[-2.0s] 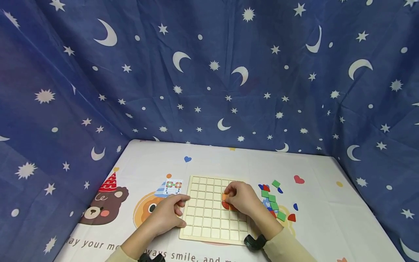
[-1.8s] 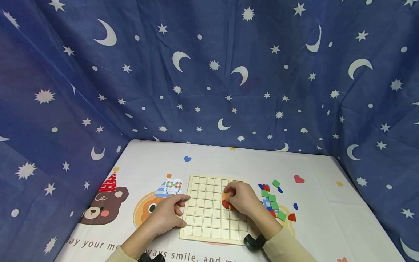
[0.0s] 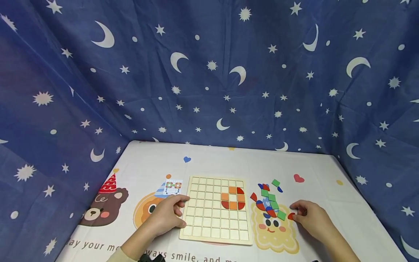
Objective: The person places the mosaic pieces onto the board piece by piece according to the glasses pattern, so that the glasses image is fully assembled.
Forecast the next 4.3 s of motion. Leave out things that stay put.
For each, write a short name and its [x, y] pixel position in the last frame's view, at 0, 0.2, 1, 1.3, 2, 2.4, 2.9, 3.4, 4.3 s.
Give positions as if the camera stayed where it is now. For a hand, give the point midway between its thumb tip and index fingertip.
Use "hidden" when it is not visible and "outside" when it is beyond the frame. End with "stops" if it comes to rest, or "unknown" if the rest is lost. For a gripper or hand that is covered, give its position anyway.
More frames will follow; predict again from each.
red quarter-circle tile: [291, 216] [291, 216] [285, 209] [273, 202] [241, 192] [228, 190] stops
right hand: [290, 212] [290, 216] [287, 209] [275, 202] [243, 192] [230, 189] [226, 188] [226, 190] [260, 195]

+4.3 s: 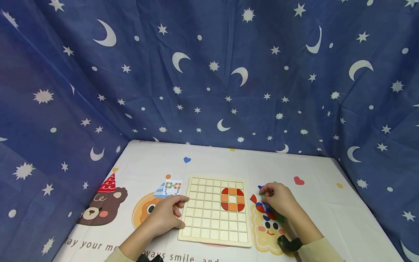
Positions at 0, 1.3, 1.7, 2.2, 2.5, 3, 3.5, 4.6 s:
green square tile: [263, 194] [244, 193] [224, 194] [217, 197] stops
right hand: [260, 197] [245, 195] [226, 196] [218, 199] [217, 199] [227, 196] [255, 199] [270, 202]

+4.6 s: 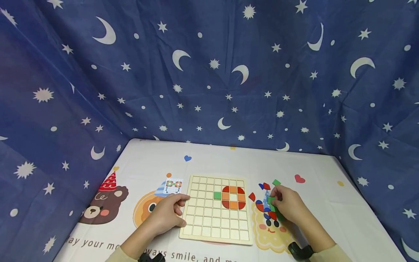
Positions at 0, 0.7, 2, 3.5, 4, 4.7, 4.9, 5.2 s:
green square tile: [272, 199] [242, 194] [210, 194] stops
red quarter-circle tile: [266, 186] [266, 186] [266, 186] hidden [266, 186] [265, 185] [264, 184] [254, 184]
right hand: [270, 200] [243, 193] [209, 195] [239, 192] [265, 190] [264, 187] [262, 186] [252, 185]

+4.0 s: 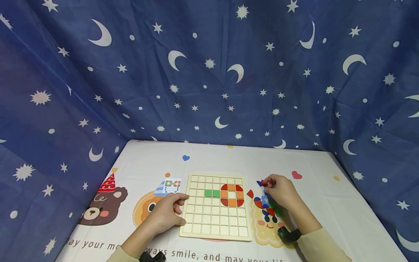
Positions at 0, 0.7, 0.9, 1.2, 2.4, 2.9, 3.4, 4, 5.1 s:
red quarter-circle tile: [264, 183] [263, 182] [261, 181] [252, 181] [209, 185] stops
right hand: [263, 187] [262, 184] [260, 183] [250, 183] [207, 187] [208, 186] [209, 186] [225, 183] [269, 179]

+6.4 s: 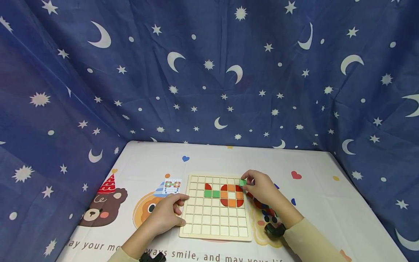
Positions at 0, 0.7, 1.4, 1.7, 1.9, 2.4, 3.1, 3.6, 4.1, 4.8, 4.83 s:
green square tile: [242, 183] [212, 183] [201, 185] stops
right hand: [242, 184] [211, 185] [199, 187] [200, 187] [201, 187] [203, 184] [233, 184] [251, 190] [258, 201] [256, 207] [255, 207]

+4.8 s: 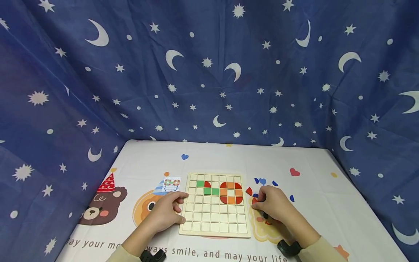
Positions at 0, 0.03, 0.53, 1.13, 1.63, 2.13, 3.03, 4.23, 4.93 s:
red quarter-circle tile: [255, 201] [255, 201] [254, 202] [248, 195] [226, 187] [204, 183] [193, 182] stops
right hand: [255, 204] [254, 204] [253, 204] [246, 197] [225, 189] [203, 185] [192, 184] [204, 181] [237, 189]

